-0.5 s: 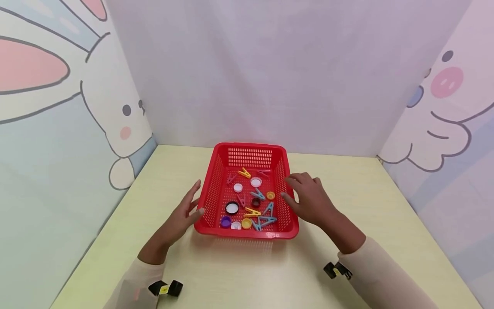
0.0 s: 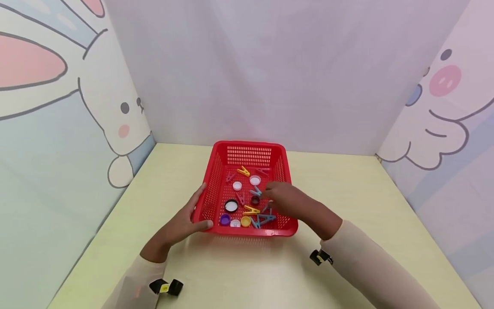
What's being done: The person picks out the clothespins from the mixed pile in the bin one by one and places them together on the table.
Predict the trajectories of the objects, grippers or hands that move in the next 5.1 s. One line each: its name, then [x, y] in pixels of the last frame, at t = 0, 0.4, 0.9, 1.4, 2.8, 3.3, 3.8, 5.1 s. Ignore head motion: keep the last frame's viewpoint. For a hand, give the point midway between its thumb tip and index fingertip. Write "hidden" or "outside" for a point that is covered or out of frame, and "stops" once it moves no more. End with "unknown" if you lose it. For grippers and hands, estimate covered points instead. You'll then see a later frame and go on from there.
light blue clothespin: [256, 222] [256, 222] [256, 222] [256, 223] [249, 206] [260, 184] [285, 163] [295, 177]
right hand: [263, 211] [263, 227] [258, 228] [258, 230] [257, 217] [266, 196] [287, 170] [298, 188]

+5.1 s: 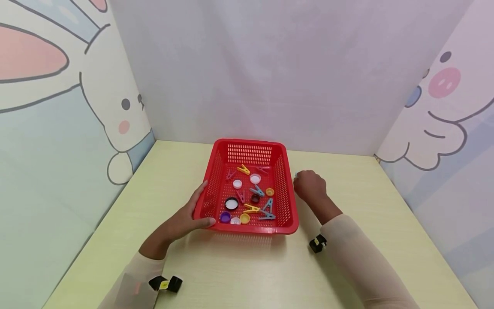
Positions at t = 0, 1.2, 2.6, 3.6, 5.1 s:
right hand: [298, 187] [298, 192] [303, 181] [273, 196] [263, 225]

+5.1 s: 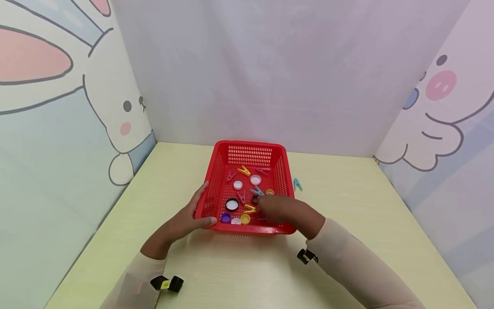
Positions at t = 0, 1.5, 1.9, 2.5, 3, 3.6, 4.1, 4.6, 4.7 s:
light blue clothespin: [263, 217] [260, 206] [258, 199] [259, 184] [282, 168] [306, 161] [313, 168] [308, 180] [308, 180]
right hand: [264, 225] [262, 214] [263, 207] [264, 198] [283, 177] [308, 164] [314, 171] [309, 182] [309, 182]

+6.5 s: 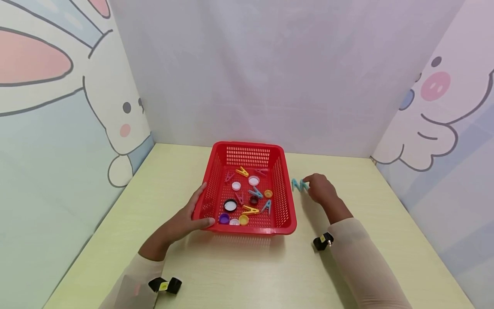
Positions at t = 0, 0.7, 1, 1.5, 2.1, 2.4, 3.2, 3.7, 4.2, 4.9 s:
light blue clothespin: [266, 206] [266, 206] [266, 206] [266, 206] [266, 206] [266, 206] [263, 209] [262, 210] [260, 203] [258, 193]
right hand: [309, 186] [302, 175] [295, 171] [279, 176] [268, 185] [266, 198] [267, 217] [268, 218] [269, 219] [269, 205]

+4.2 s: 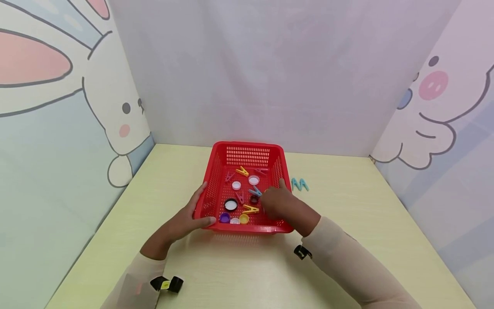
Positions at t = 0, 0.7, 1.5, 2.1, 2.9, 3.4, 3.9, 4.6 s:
light blue clothespin: [261, 202] [258, 192] [262, 180] [268, 177] [285, 161] [306, 163] [313, 168] [313, 178]
right hand: [270, 218] [269, 204] [267, 195] [274, 188] [288, 169] [310, 168] [316, 172] [315, 182]

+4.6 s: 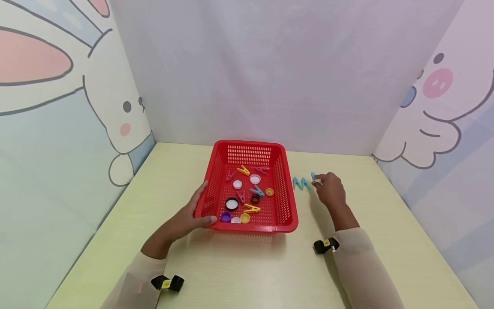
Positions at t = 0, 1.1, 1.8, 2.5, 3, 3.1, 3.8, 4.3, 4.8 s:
right hand: [316, 181] [315, 186] [319, 188] [321, 184] [318, 178] [317, 178] [308, 167] [285, 175] [269, 189]

